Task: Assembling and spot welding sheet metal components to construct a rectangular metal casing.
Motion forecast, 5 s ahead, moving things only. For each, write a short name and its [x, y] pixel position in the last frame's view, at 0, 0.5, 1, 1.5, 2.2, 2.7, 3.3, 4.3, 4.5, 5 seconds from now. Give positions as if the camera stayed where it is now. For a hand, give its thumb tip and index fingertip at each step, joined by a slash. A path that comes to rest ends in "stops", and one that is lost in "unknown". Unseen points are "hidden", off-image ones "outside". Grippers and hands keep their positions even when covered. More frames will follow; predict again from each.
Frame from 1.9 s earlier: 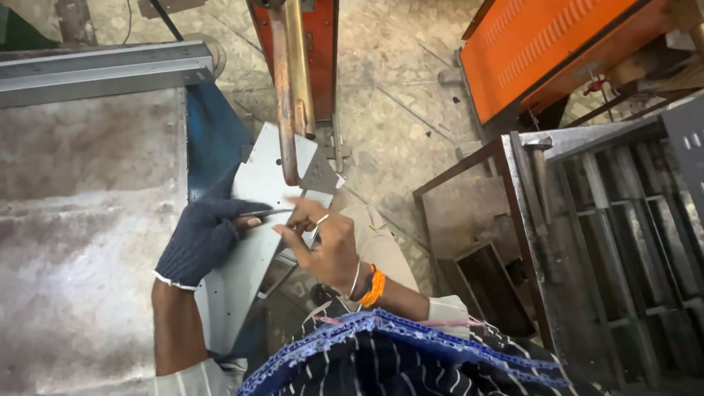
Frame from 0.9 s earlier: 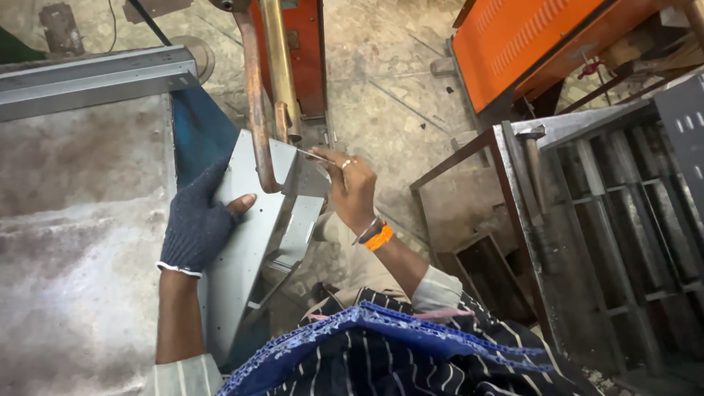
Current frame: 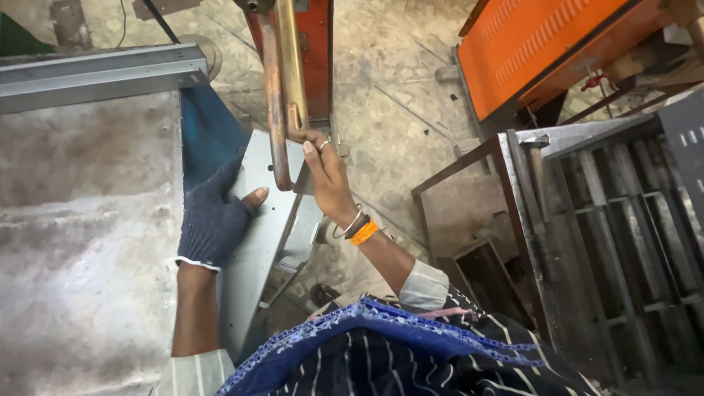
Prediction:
grey sheet metal casing frame: [260, 236] [262, 240] [261, 236] [254, 240] [258, 245] [260, 244] [257, 242] [255, 239] [252, 235] [248, 226]
left hand: [266, 192]/[236, 157] [264, 192]/[238, 158] [259, 182]/[242, 157] [256, 191]/[237, 163] [258, 199]/[240, 170] [259, 194]/[242, 170] [257, 193]/[239, 169] [257, 185]/[248, 161] [257, 183]/[247, 162] [259, 166]/[250, 147]
right hand: [310, 143]/[296, 136] [282, 195]/[296, 137] [283, 185]/[302, 134] [280, 194]/[300, 144] [304, 177]/[295, 153] [308, 164]/[302, 154] [278, 195]/[300, 149] [276, 187]/[303, 146] [277, 189]/[303, 146] [281, 176]/[311, 136]

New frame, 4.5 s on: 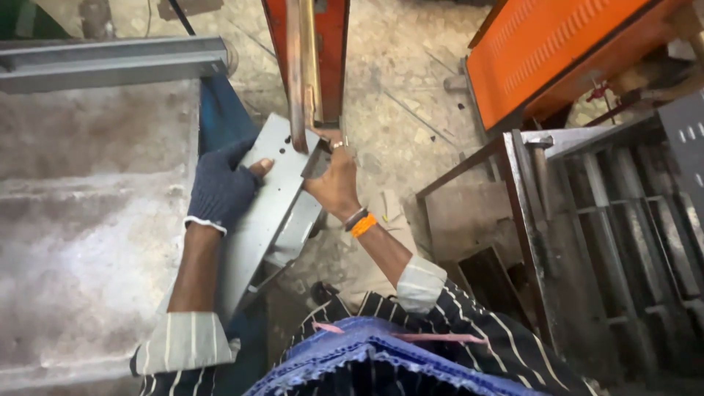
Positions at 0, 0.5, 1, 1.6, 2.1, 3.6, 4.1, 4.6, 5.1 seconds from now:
grey sheet metal casing frame: [262, 213] [259, 205] [250, 212] [240, 207] [236, 207] [229, 203] [259, 241] [278, 272] [341, 284]
small flat metal strip: [321, 137] [326, 126] hidden hidden hidden hidden [341, 167] [360, 188] [376, 211]
left hand: [270, 164]/[262, 144] [273, 147]/[265, 131] [273, 152]/[265, 136] [267, 145]/[250, 136] [267, 146]/[251, 146] [246, 106]/[234, 140] [255, 148]/[242, 180] [272, 187]/[263, 221] [378, 223]/[369, 207]
right hand: [288, 172]/[315, 132] [292, 161]/[323, 124] [306, 163]/[329, 128] [303, 188]/[320, 132] [317, 194]/[321, 138] [322, 210]/[332, 142] [342, 169]/[335, 157] [363, 193]/[373, 197] [386, 210]/[388, 204]

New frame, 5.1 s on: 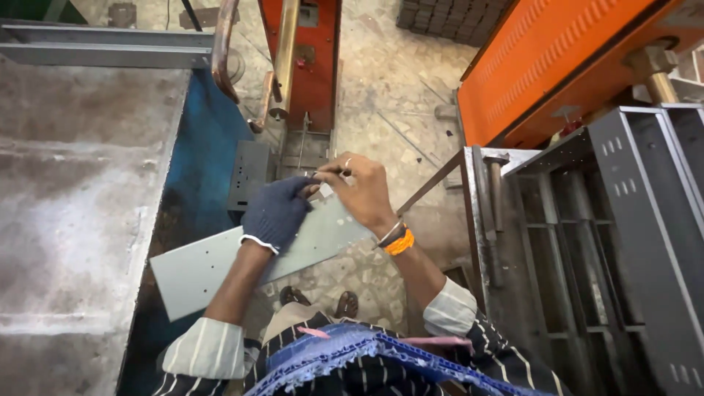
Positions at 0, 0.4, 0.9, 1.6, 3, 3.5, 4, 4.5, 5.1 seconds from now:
grey sheet metal casing frame: [275, 244] [300, 244] [312, 235] [395, 258] [693, 217] outside [687, 165] outside outside
small flat metal strip: [313, 178] [338, 167] [386, 172] [435, 144] hidden outside [664, 108] [666, 106] [696, 84]
left hand: [315, 190]/[312, 178] [342, 177]/[331, 189] [386, 183]/[371, 194] [430, 161]/[418, 172] [667, 161]/[678, 178] outside [677, 107]/[678, 116] [675, 115]/[665, 135] outside/[701, 108]
right hand: [319, 175]/[322, 170] [400, 245]/[397, 215] [394, 271]/[398, 262] [414, 313]/[434, 326] outside outside outside outside [691, 199]/outside

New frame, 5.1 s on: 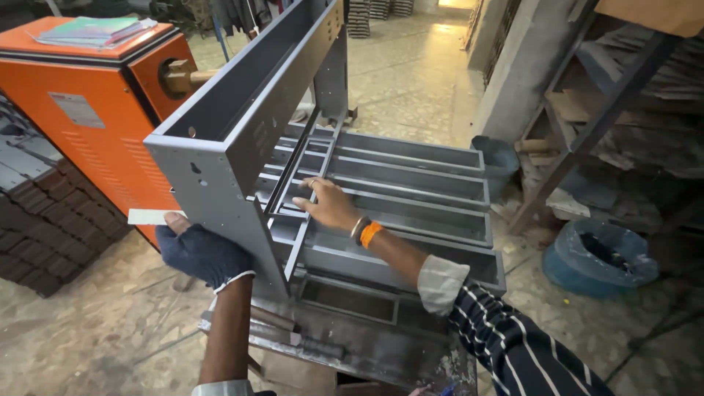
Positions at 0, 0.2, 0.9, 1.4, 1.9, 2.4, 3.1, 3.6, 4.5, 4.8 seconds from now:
grey sheet metal casing frame: [264, 148] [271, 144] [268, 148] [260, 148] [255, 144] [257, 132] [277, 185] stops
small flat metal strip: [154, 218] [163, 210] [149, 209] [147, 215] [146, 229] [162, 245] outside outside hidden hidden
left hand: [165, 214]/[188, 211] [173, 210]/[198, 218] [163, 208]/[189, 218] [163, 215]/[184, 212] [160, 228]/[179, 242] [173, 243]/[189, 247] outside outside outside outside
right hand: [295, 203]/[303, 185] [290, 218]/[273, 212] [252, 269]/[249, 251] [250, 274]/[246, 267] [245, 278]/[248, 259] [255, 272]/[261, 233] outside outside outside outside

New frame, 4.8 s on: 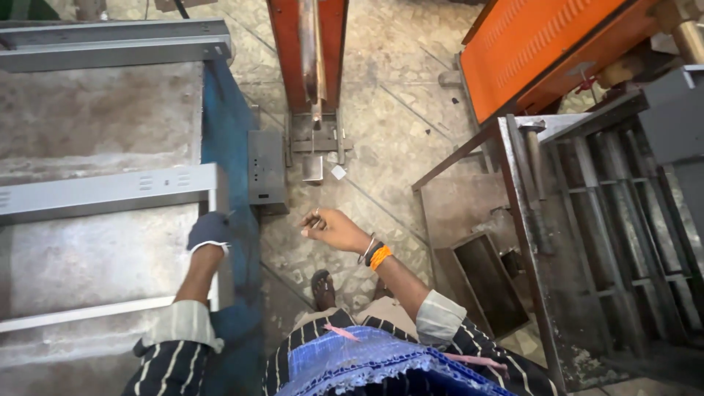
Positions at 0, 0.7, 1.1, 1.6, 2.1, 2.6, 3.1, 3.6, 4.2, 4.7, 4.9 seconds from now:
small flat metal strip: hidden [459, 192] [432, 214] [396, 244] [337, 223] [350, 202] [271, 164] [293, 122] stops
grey sheet metal casing frame: [116, 244] [384, 246] [577, 263] [578, 281] [457, 236] [434, 184] [400, 167] [378, 166] [370, 170] stops
left hand: [230, 220]/[225, 222] [456, 198]/[459, 186] [426, 214]/[444, 207] [420, 244]/[426, 233] [356, 219]/[365, 206] [361, 204]/[374, 201] [273, 173]/[276, 153] [297, 121]/[296, 105] [324, 128]/[302, 107] stops
right hand: [304, 233]/[303, 225] [446, 183]/[426, 182] [461, 190]/[448, 174] [448, 198]/[430, 190] [382, 151]/[368, 162] [348, 192]/[357, 124] [349, 186]/[352, 121] [348, 190]/[351, 125] [343, 187]/[348, 121] stops

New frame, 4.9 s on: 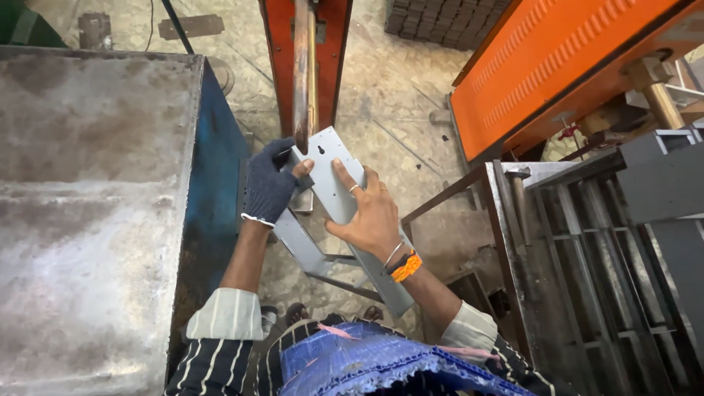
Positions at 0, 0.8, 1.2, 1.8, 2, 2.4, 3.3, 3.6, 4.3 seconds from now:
grey sheet metal casing frame: [343, 218] [345, 218] [343, 212] [343, 209] [344, 206] [352, 208] [360, 215] [359, 221] [356, 221]
left hand: [311, 163]/[295, 143] [307, 160]/[278, 122] [308, 158]/[298, 132] [292, 147]/[295, 136] [290, 147]/[293, 134] [291, 144]/[292, 135] [297, 147]/[295, 139] [299, 152]/[298, 140] [307, 176]/[295, 142]
right hand: [330, 224]/[335, 159] [327, 224]/[330, 158] [330, 218]/[332, 154] [324, 213]/[329, 153] [325, 211]/[328, 154] [331, 211]/[337, 154] [331, 218]/[341, 159] stops

